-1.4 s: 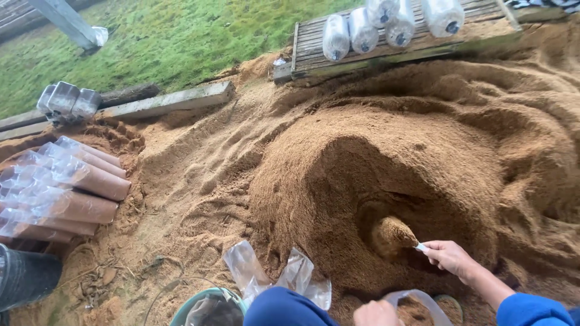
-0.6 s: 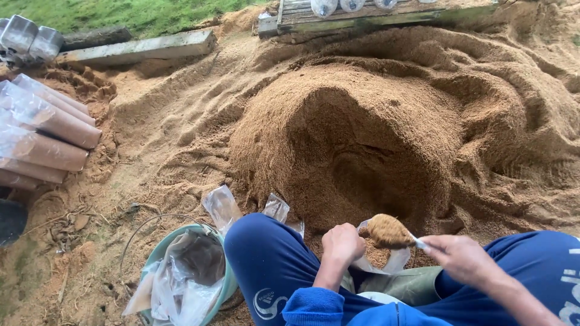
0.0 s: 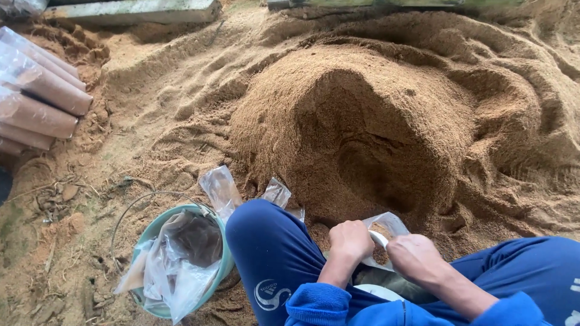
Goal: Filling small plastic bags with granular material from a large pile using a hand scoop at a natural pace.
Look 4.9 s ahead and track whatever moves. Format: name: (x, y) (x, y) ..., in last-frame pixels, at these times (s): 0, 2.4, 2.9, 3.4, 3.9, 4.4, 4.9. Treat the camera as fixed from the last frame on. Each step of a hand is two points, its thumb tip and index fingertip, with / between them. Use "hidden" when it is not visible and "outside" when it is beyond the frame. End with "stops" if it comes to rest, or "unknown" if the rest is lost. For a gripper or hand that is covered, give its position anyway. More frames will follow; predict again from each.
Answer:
white plastic scoop: (380, 240) (377, 196) (396, 195) (412, 225) (395, 237) (372, 244) (376, 243)
clear plastic bag with granular material: (385, 237) hidden (394, 250) (391, 249) (387, 248) (388, 232) (385, 234)
right hand: (397, 251)/(399, 253) (388, 200)/(383, 201) (416, 206)/(407, 207) (439, 239)/(427, 238) (425, 258)/(422, 251) (378, 254)/(383, 256) (396, 256)/(393, 258)

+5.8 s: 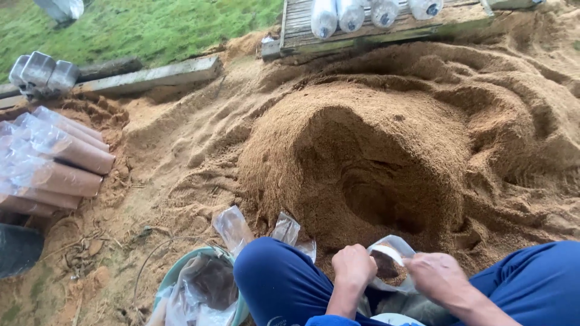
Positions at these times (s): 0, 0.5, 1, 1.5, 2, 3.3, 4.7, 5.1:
white plastic scoop: (388, 254) (414, 218) (401, 233) (380, 224) (384, 211) (403, 249) (424, 197) (389, 199)
left hand: (366, 261)/(359, 265) (371, 263)/(360, 271) (374, 267)/(368, 270) (377, 269)/(370, 273) (374, 269)/(366, 272) (362, 264)/(358, 267) (368, 262)/(358, 264) (371, 267)/(365, 270)
right hand: (418, 263)/(408, 259) (448, 227)/(440, 233) (422, 236)/(421, 250) (381, 224)/(380, 226) (403, 219)/(396, 221) (433, 261)/(434, 260) (441, 207)/(439, 213) (396, 203)/(392, 202)

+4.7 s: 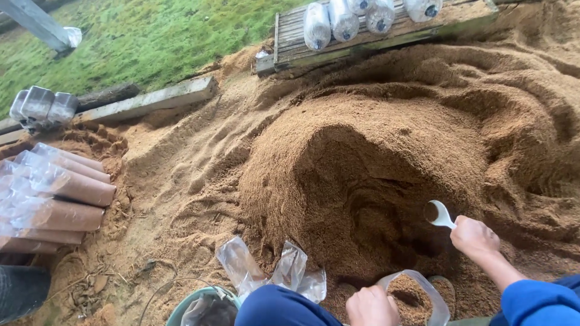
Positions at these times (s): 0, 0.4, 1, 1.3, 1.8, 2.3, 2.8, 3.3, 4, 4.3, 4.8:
white plastic scoop: (440, 216) (401, 216) (384, 226) (399, 225) (425, 283) (417, 296) (389, 303) (399, 299) (398, 289) (400, 301) (420, 288)
clear plastic bag with granular material: (413, 298) (405, 292) (411, 297) (411, 308) (407, 311) (403, 308) (399, 289) (404, 296) (405, 299) (405, 294) (411, 308)
left hand: (383, 298)/(373, 300) (388, 300)/(381, 304) (381, 299)/(374, 303) (381, 302)/(372, 311) (373, 299)/(367, 302) (378, 299)/(367, 304) (379, 308)/(369, 302) (374, 302)/(367, 303) (374, 305)/(368, 306) (376, 306)/(368, 304) (381, 299)/(372, 306)
right hand: (461, 227)/(458, 233) (410, 221)/(404, 219) (401, 233)/(395, 230) (424, 236)/(416, 233) (460, 302)/(451, 294) (456, 313)/(455, 310) (390, 320)/(398, 322) (431, 315)/(422, 304) (412, 299)/(411, 315) (425, 315)/(427, 321) (445, 300)/(446, 307)

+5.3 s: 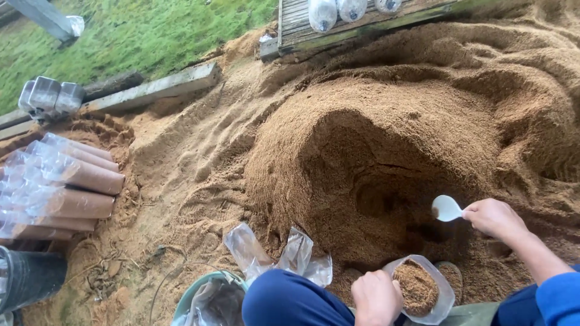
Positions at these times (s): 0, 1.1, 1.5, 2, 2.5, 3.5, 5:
white plastic scoop: (448, 209) (398, 214) (418, 218) (441, 279) (436, 291) (412, 284) (445, 250)
clear plastic bag with granular material: (419, 289) (416, 284) (420, 296) (423, 310) (419, 302) (410, 304) (419, 309)
left hand: (389, 284)/(380, 291) (400, 291)/(386, 294) (387, 289)/(386, 302) (391, 297)/(393, 306) (395, 297)/(382, 297) (388, 306)/(383, 310) (391, 297)/(377, 303)
right hand: (469, 214)/(465, 221) (413, 223)/(408, 224) (442, 233)/(435, 230) (479, 302)/(463, 293) (482, 315)/(474, 310) (441, 306)/(440, 301) (484, 261)/(470, 263)

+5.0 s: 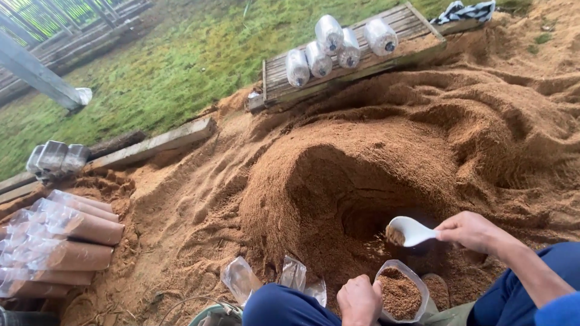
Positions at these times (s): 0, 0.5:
white plastic scoop: (412, 233) (436, 219)
right hand: (443, 236)/(434, 241) (446, 223)/(444, 236)

